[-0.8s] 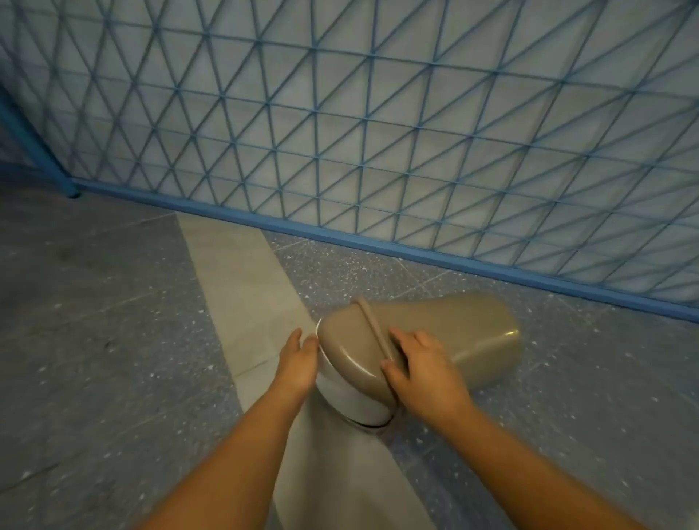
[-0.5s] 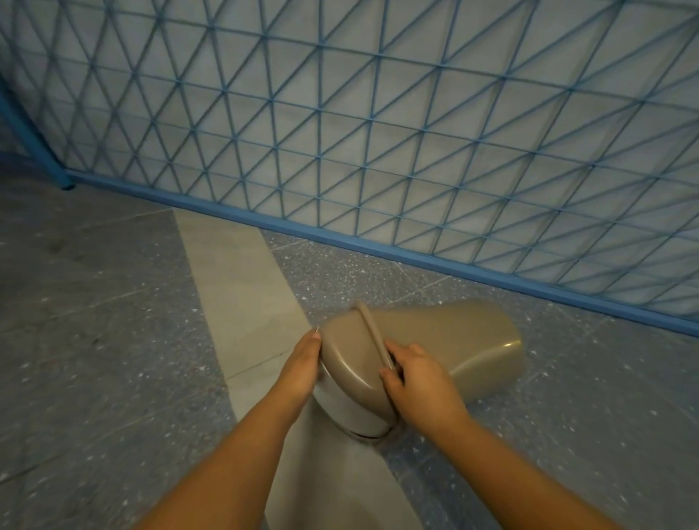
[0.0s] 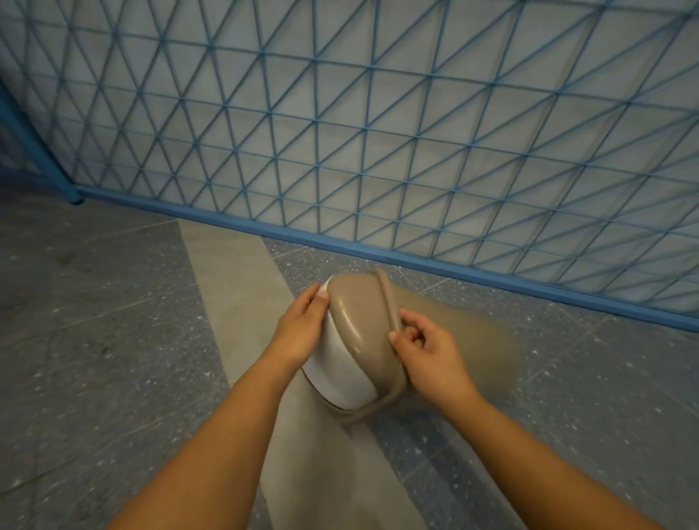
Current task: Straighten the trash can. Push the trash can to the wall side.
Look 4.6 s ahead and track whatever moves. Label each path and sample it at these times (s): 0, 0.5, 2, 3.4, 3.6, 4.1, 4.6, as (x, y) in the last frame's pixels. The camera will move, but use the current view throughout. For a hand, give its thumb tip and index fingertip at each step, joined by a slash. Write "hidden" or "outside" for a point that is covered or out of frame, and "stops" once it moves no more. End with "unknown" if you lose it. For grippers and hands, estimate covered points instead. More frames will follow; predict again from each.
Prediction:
brown trash can with white swing lid: (404, 348) (430, 305) (451, 320) (516, 276) (517, 263) (517, 253) (516, 253)
left hand: (324, 289)/(319, 277) (461, 259)/(438, 214) (383, 324)/(392, 319) (464, 283)/(451, 267) (470, 267)/(456, 253) (472, 251)/(461, 240) (471, 251)/(461, 240)
right hand: (391, 333)/(386, 315) (494, 306)/(486, 288) (524, 341)/(513, 321) (588, 305)/(590, 294) (587, 286)/(586, 278) (581, 270)/(582, 265) (581, 269)/(582, 264)

